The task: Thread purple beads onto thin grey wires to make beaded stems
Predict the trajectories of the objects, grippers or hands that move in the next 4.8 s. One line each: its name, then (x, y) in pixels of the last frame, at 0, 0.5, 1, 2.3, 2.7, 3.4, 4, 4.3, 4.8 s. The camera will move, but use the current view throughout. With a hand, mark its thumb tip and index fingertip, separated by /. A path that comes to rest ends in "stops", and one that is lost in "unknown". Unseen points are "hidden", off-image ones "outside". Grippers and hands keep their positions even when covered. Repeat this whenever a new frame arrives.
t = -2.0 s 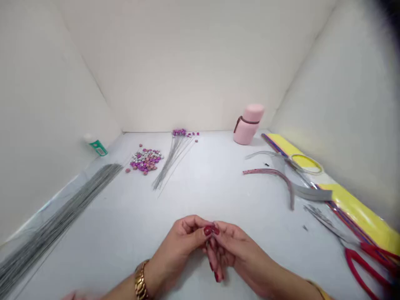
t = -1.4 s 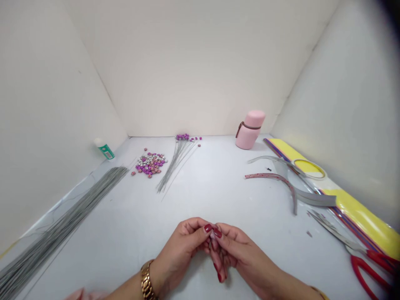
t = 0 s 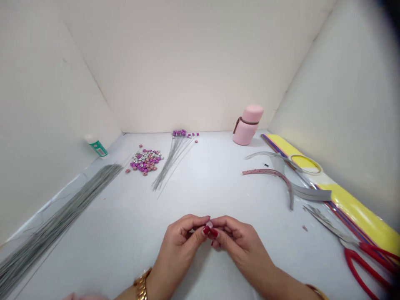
left hand: (209, 228)/(214, 224) (206, 229)/(215, 224) (210, 230)/(216, 227) (206, 235)/(214, 234) (206, 231)/(212, 222) (207, 234)/(216, 225) (206, 237)/(214, 238) (208, 233)/(214, 231) (209, 227)/(215, 227)
right hand: (213, 230)/(209, 231) (216, 231)/(208, 231) (213, 226)/(208, 231) (216, 238)/(205, 233) (217, 231)/(208, 232) (218, 231)/(208, 230) (219, 241)/(207, 234) (219, 236)/(208, 225) (215, 225)/(208, 222)

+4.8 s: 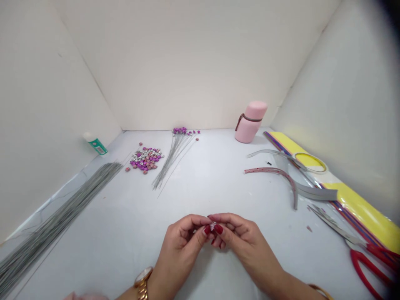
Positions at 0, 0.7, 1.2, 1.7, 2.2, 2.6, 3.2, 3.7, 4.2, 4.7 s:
left hand: (210, 228)/(216, 228) (209, 235)/(214, 235) (207, 236)/(213, 235) (210, 232)/(215, 234) (209, 234)/(217, 229) (210, 234)/(216, 230) (209, 235)/(215, 237) (209, 231)/(217, 228) (210, 235)/(218, 233) (209, 233)/(216, 236)
right hand: (216, 226)/(209, 223) (216, 233)/(205, 227) (217, 234)/(206, 230) (220, 230)/(208, 223) (219, 229)/(210, 223) (219, 233)/(208, 224) (222, 236)/(208, 226) (218, 230)/(208, 224) (219, 232)/(207, 227) (222, 236)/(208, 227)

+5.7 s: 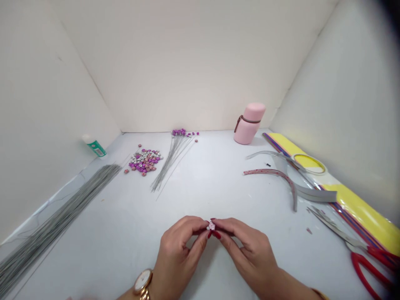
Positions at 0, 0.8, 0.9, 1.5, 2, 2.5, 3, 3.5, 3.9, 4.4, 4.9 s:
left hand: (205, 234)/(212, 229) (205, 234)/(214, 228) (204, 233)/(213, 229) (206, 234)/(215, 232) (203, 236)/(209, 242) (205, 232)/(214, 231) (205, 236)/(211, 238) (205, 236)/(211, 238) (206, 237)/(213, 231) (206, 239)/(209, 248) (205, 234)/(214, 229)
right hand: (221, 235)/(210, 225) (219, 233)/(208, 223) (218, 234)/(208, 224) (222, 234)/(208, 228) (221, 238)/(206, 233) (221, 231)/(208, 227) (220, 234)/(206, 229) (220, 235)/(207, 222) (221, 233)/(210, 228) (223, 239)/(209, 234) (220, 232)/(207, 227)

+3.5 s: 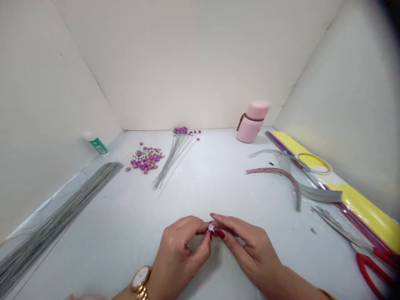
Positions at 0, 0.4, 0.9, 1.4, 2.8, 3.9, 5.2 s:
left hand: (207, 235)/(214, 237) (208, 236)/(216, 230) (209, 238)/(212, 246) (207, 233)/(216, 228) (206, 229)/(215, 225) (207, 228)/(214, 225) (112, 184)/(109, 179)
right hand: (223, 234)/(209, 221) (224, 232)/(213, 227) (225, 238)/(211, 233) (222, 231)/(210, 226) (217, 221)/(214, 238) (218, 231)/(209, 227) (213, 230)/(214, 241)

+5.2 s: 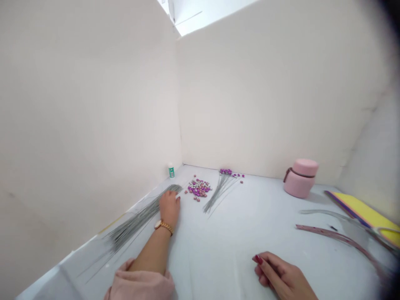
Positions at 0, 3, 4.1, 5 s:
thin grey wire: hidden (275, 248) (250, 240) (246, 248)
left hand: (179, 197)/(178, 194) (195, 196)/(198, 195) (239, 238)/(241, 237) (240, 238)/(240, 243)
right hand: (257, 258)/(257, 274) (286, 257)/(280, 258) (255, 241)/(252, 247) (254, 253)/(249, 258)

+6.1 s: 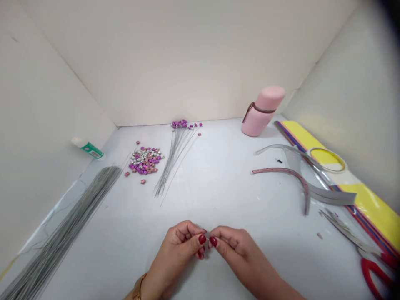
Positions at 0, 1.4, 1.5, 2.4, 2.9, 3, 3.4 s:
left hand: (208, 234)/(204, 242) (202, 233)/(199, 241) (203, 234)/(200, 242) (201, 226)/(209, 227) (205, 232)/(207, 232) (206, 233)/(207, 233) (207, 231)/(211, 237)
right hand: (213, 237)/(204, 252) (213, 248)/(205, 254) (213, 249)/(205, 255) (214, 238)/(205, 243) (215, 240)/(207, 245) (215, 240)/(207, 247) (213, 237)/(206, 247)

